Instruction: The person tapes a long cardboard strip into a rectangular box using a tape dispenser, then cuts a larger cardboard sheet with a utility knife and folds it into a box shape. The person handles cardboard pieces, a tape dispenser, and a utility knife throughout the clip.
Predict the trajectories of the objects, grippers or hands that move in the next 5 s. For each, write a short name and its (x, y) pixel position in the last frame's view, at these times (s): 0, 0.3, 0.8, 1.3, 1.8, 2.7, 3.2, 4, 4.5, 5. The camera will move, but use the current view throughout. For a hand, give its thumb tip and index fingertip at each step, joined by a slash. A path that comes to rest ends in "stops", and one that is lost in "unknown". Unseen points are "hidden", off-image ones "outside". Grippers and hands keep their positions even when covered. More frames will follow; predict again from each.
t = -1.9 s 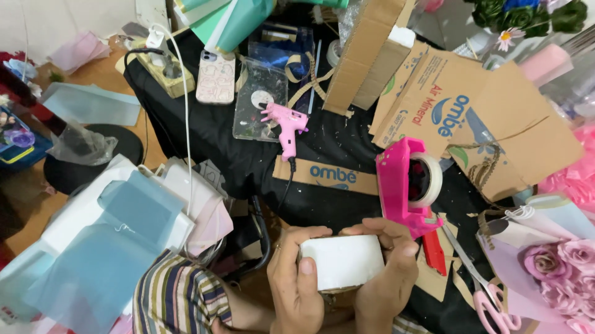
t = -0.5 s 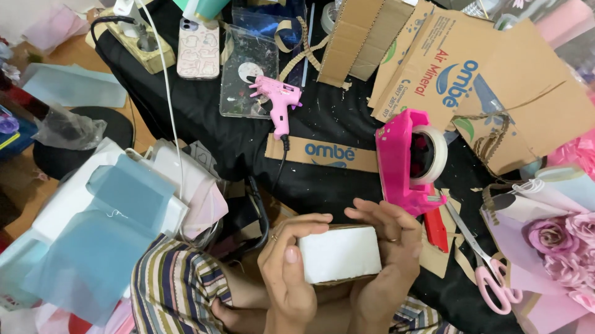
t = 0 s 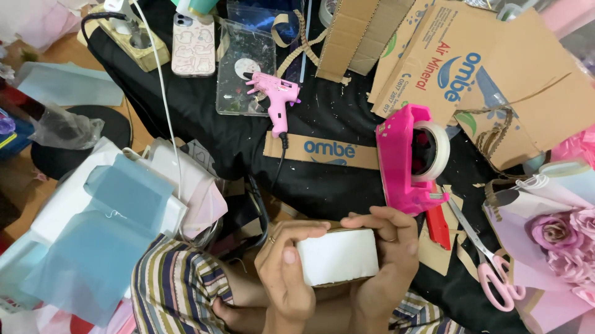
tall cardboard box with white foam end: (337, 258) (336, 264) (331, 256) (351, 270) (355, 282) (349, 259) (341, 264) (344, 262) (352, 268) (361, 288)
left hand: (288, 249)/(324, 234) (279, 258)/(325, 238) (276, 255)/(318, 233) (348, 312)/(337, 234) (351, 329)/(337, 220) (380, 301)/(315, 204) (383, 297)/(301, 207) (381, 296)/(306, 210) (380, 325)/(303, 201) outside/(319, 225)
right hand: (412, 241)/(376, 215) (410, 252)/(377, 217) (418, 249)/(385, 217) (435, 237)/(391, 223) (422, 221)/(378, 227) (400, 258)/(367, 203) (382, 251)/(347, 216) (392, 250)/(349, 221) (439, 275)/(357, 229) (450, 277)/(372, 255)

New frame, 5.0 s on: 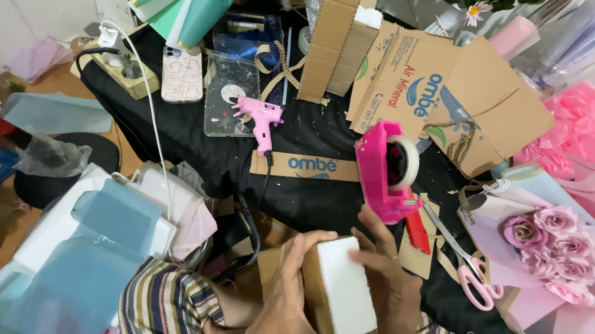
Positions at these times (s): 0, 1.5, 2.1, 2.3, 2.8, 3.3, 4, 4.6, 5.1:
tall cardboard box with white foam end: (337, 286) (327, 290) (290, 258) (284, 250) (495, 44) (375, 59) (360, 60) (360, 62) (359, 56)
left hand: outside/(297, 233) (287, 291)/(315, 214) (287, 252)/(225, 209) (314, 281)/(204, 231) (143, 272)/(99, 255) (107, 282)/(65, 267) (128, 270)/(105, 246) (124, 250)/(156, 234) unknown
right hand: (418, 274)/(351, 260) (390, 246)/(384, 252) (323, 313)/(326, 249) (294, 303)/(309, 244) (482, 107)/(554, 86) (357, 77)/(402, 72) (336, 79)/(378, 76) (338, 124)/(350, 112) (331, 119)/(361, 97)

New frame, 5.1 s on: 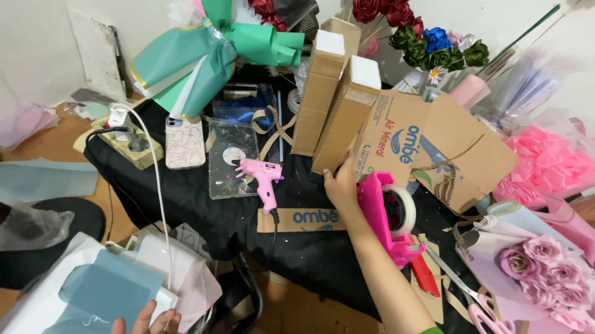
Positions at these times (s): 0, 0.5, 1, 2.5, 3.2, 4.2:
pink tape dispenser: (389, 218) (389, 218) (391, 223) (446, 226) stops
cardboard sheet with blue splash print: (460, 153) (460, 153) (460, 153) (460, 153) (458, 152) (537, 79)
right hand: (327, 171)/(351, 150) (418, 254)/(445, 227) (392, 264)/(412, 241) (453, 265)/(494, 245) (500, 161)/(516, 171) outside

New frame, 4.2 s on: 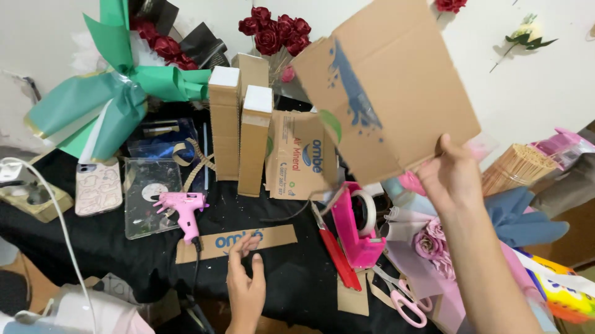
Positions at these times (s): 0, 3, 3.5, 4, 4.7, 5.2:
cardboard sheet with blue splash print: (386, 88) hidden hidden (234, 287) (236, 285) (238, 284)
cardboard sheet with blue splash print: hidden hidden hidden hidden (327, 147) (327, 101)
narrow cardboard strip with ombe logo: (236, 243) (300, 137) (365, 184) (337, 181) stops
right hand: (438, 138)/(437, 117) (343, 157)/(345, 139) (403, 182)/(400, 164) (348, 168)/(342, 157) (323, 162)/(330, 160) (354, 119)/(353, 107)

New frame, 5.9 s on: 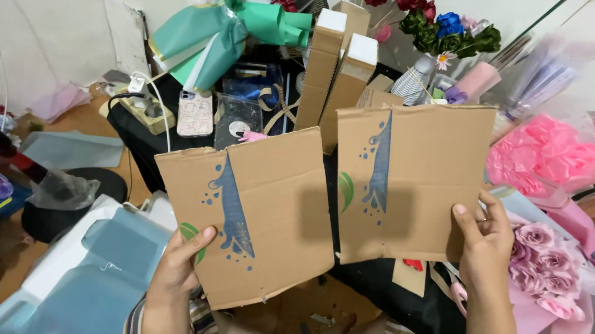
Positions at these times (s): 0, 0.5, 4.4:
cardboard sheet with blue splash print: (249, 215) (256, 221) (284, 192)
cardboard sheet with blue splash print: (414, 184) (404, 200) (341, 250)
left hand: (210, 230)/(205, 194) (219, 233)/(222, 202) (282, 250)/(289, 234)
right hand: (460, 208)/(473, 191) (452, 222)/(462, 203) (392, 303)/(380, 278)

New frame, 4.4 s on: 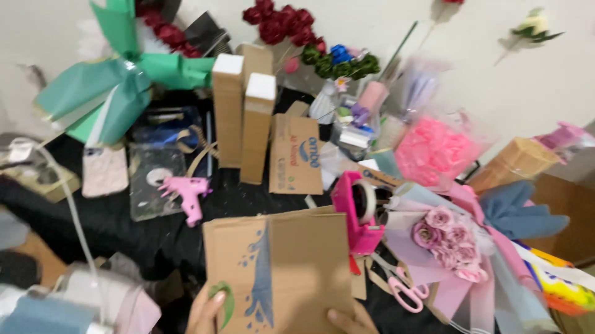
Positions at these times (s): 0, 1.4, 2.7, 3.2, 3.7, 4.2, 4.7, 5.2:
cardboard sheet with blue splash print: (212, 232) hidden hidden hidden hidden hidden hidden (192, 284)
cardboard sheet with blue splash print: (281, 276) (211, 192) (217, 283) outside (119, 277) (133, 253) (214, 267) (287, 224)
left hand: (221, 293)/(228, 273) (173, 216)/(177, 199) (149, 323)/(164, 300) outside outside outside outside/(135, 312) (176, 323)/(164, 302)
right hand: (333, 316)/(321, 294) (331, 299)/(324, 293) (289, 309)/(281, 266) unknown

